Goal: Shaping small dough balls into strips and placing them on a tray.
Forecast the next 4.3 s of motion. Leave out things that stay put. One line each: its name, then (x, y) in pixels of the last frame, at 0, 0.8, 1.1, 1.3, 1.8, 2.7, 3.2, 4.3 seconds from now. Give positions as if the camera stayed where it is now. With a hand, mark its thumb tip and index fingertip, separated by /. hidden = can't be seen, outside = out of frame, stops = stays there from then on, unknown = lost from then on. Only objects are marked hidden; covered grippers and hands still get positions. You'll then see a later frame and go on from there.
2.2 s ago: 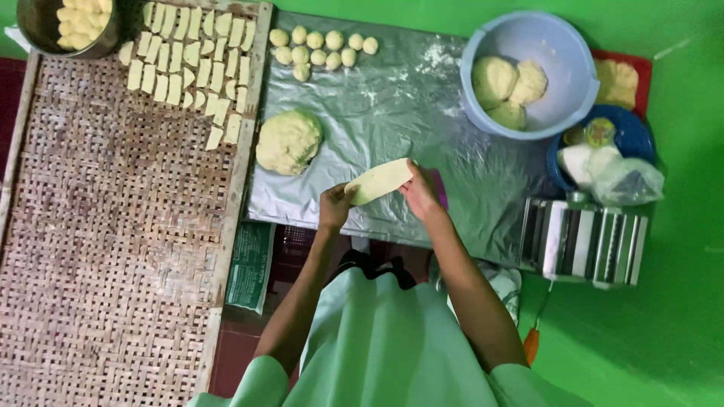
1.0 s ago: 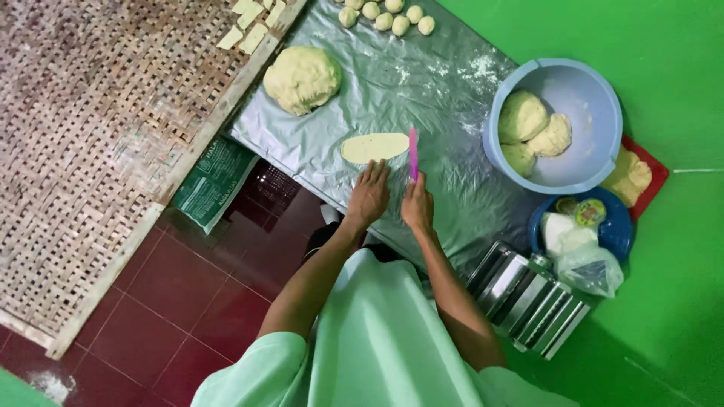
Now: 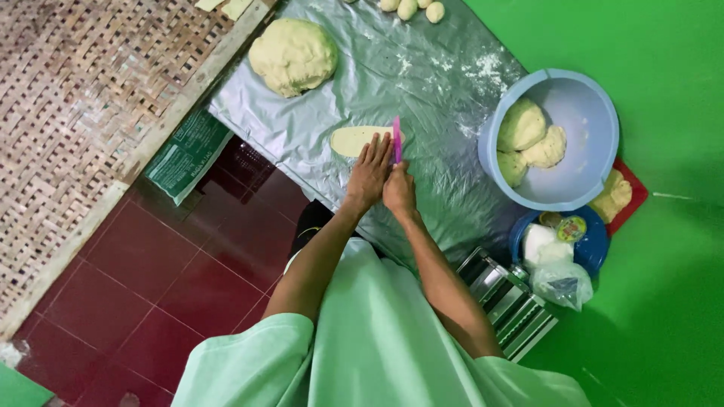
purple plastic spatula: (397, 142) (399, 135) (399, 143) (401, 137) (400, 173) (391, 142) (391, 139) (395, 143)
left hand: (394, 168)/(394, 140) (374, 177)/(373, 148) (376, 181)/(374, 149) (374, 183)/(370, 150) (364, 176)/(356, 148) (383, 165)/(388, 139) (387, 171)/(385, 142) (370, 171)/(377, 149)
right hand: (394, 168)/(398, 169) (396, 163)/(400, 162) (395, 175)/(401, 169) (399, 166)/(402, 165) (398, 204)/(403, 201) (389, 171)/(392, 169) stops

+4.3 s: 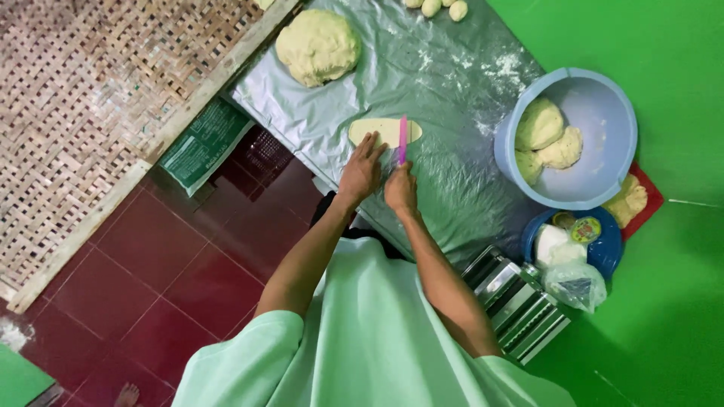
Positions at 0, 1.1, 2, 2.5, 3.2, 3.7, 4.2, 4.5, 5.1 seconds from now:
purple plastic spatula: (403, 141) (401, 159) (390, 143) (390, 132) (391, 121) (391, 160) (377, 144) (379, 147) (383, 146)
left hand: (376, 166)/(385, 145) (372, 172)/(381, 148) (375, 171)/(384, 147) (375, 165)/(381, 151) (355, 165)/(358, 140) (355, 169)/(355, 141) (354, 173)/(355, 144) (352, 169)/(353, 145) (371, 169)/(376, 144)
right hand: (399, 170)/(401, 169) (398, 185)/(399, 187) (386, 173)/(390, 169) (387, 162)/(390, 159) (386, 153)/(392, 149) (388, 189)/(391, 187) (375, 172)/(377, 173) stops

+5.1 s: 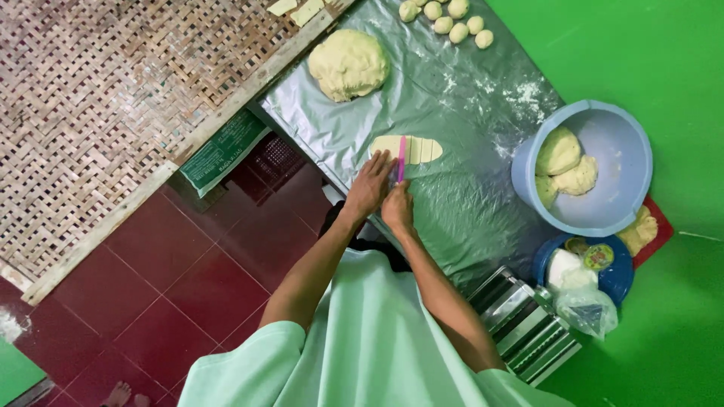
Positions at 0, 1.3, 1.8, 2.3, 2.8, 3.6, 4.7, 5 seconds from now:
purple plastic spatula: (402, 161) (396, 153) (398, 156) (400, 182) (388, 172) (389, 160) (388, 148) (390, 147)
left hand: (390, 182)/(396, 159) (365, 187)/(378, 166) (369, 189)/(379, 168) (374, 192)/(384, 171) (367, 193)/(372, 168) (387, 184)/(387, 158) (363, 171)/(371, 156) (371, 183)/(374, 159)
right hand: (396, 187)/(398, 186) (391, 179)/(394, 179) (389, 184)/(397, 182) (394, 205)/(397, 206) (386, 196)/(386, 199) (384, 186)/(387, 187) (382, 181)/(388, 175) (382, 180)/(390, 173)

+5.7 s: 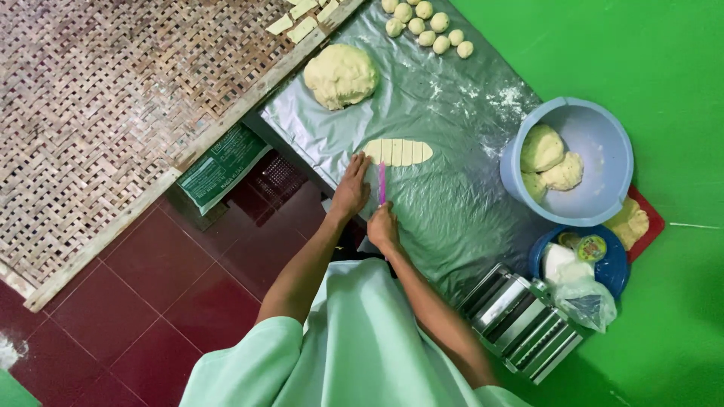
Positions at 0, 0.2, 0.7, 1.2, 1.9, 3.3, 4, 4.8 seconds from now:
purple plastic spatula: (382, 185) (381, 186) (381, 156) (381, 155) (380, 156) (382, 156) (380, 175) (460, 188)
left hand: (366, 186)/(369, 157) (366, 177)/(367, 151) (370, 165)/(373, 145) (375, 175)/(375, 147) (370, 168)/(377, 145) (365, 172)/(374, 148) (364, 175)/(371, 151) (377, 148)/(376, 135)
right hand: (379, 210)/(383, 209) (379, 210)/(382, 211) (377, 181)/(378, 183) (378, 184)/(380, 183) (375, 185)/(377, 183) (376, 183)/(380, 182) (373, 204)/(379, 201) (454, 199)/(458, 206)

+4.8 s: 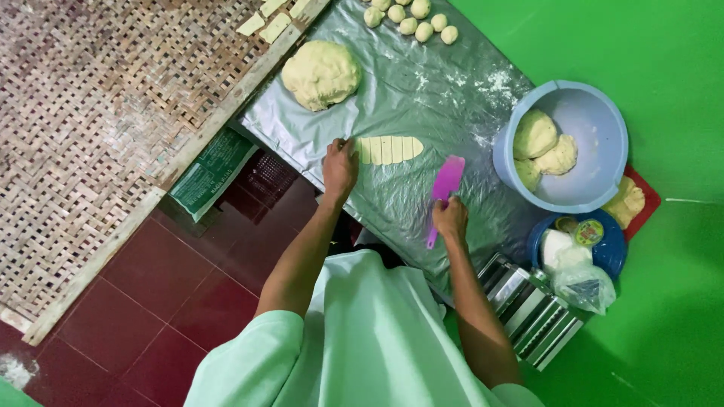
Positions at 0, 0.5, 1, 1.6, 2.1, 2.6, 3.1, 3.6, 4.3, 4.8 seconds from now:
rounded dough end piece: (417, 147) (417, 147) (423, 151) (413, 161) (327, 141) (249, 90) (256, 40) (248, 26) (244, 14) (244, 14)
rounded dough end piece: (355, 147) (362, 150) (359, 153) (370, 184) (321, 168) hidden hidden hidden (203, 16) (222, 31)
left hand: (356, 157)/(354, 143) (363, 145)/(361, 143) (356, 150)/(355, 147) (371, 175)/(365, 166) (322, 153)/(328, 150) (251, 95)/(249, 94) (249, 46)/(249, 51) (242, 33)/(246, 36) (214, 19)/(216, 17) (228, 41)/(218, 2)
right hand: (440, 201)/(444, 207) (437, 158)/(437, 152) (427, 152)/(427, 147) (420, 164)/(422, 160) (336, 142)/(332, 135) (253, 86)/(255, 85) (265, 37)/(266, 37) (256, 26)/(257, 19) (275, 20)/(276, 18) (231, 38)/(232, 33)

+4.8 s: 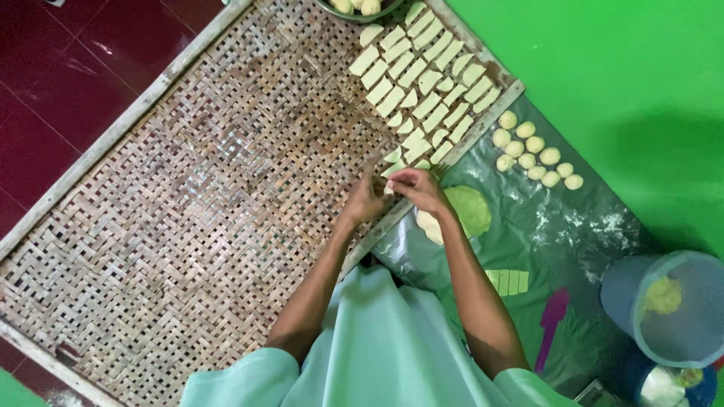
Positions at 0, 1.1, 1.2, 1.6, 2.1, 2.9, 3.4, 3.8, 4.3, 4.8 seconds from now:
rounded dough end piece: (389, 188) (394, 147) (393, 147) (389, 143) (389, 143) (389, 143) (389, 143) (389, 143) (389, 143) hidden
short dough strip: (523, 282) (523, 282) (523, 282) (523, 282) (523, 282) (523, 282) (527, 281) (542, 290) (460, 267) (385, 145)
short dough strip: (482, 276) (482, 276) (482, 276) (482, 276) (482, 276) (482, 276) (482, 276) (487, 279) (430, 237) (374, 152)
left hand: (395, 197)/(383, 155) (391, 155)/(383, 143) (390, 157)/(384, 145) (388, 158)/(382, 147) (388, 161)/(383, 154) (470, 272)/(470, 264) (483, 296)/(484, 286) (497, 292)/(493, 271) (439, 247)/(433, 239) (377, 156)/(373, 155)
right hand: (391, 188)/(389, 179) (399, 147)/(404, 143) (399, 146)/(403, 143) (417, 139)/(420, 138) (426, 215)/(425, 207) (513, 278)/(518, 272) (514, 273)/(520, 268) (530, 278)/(531, 269) (450, 257)/(446, 239) (394, 147)/(389, 141)

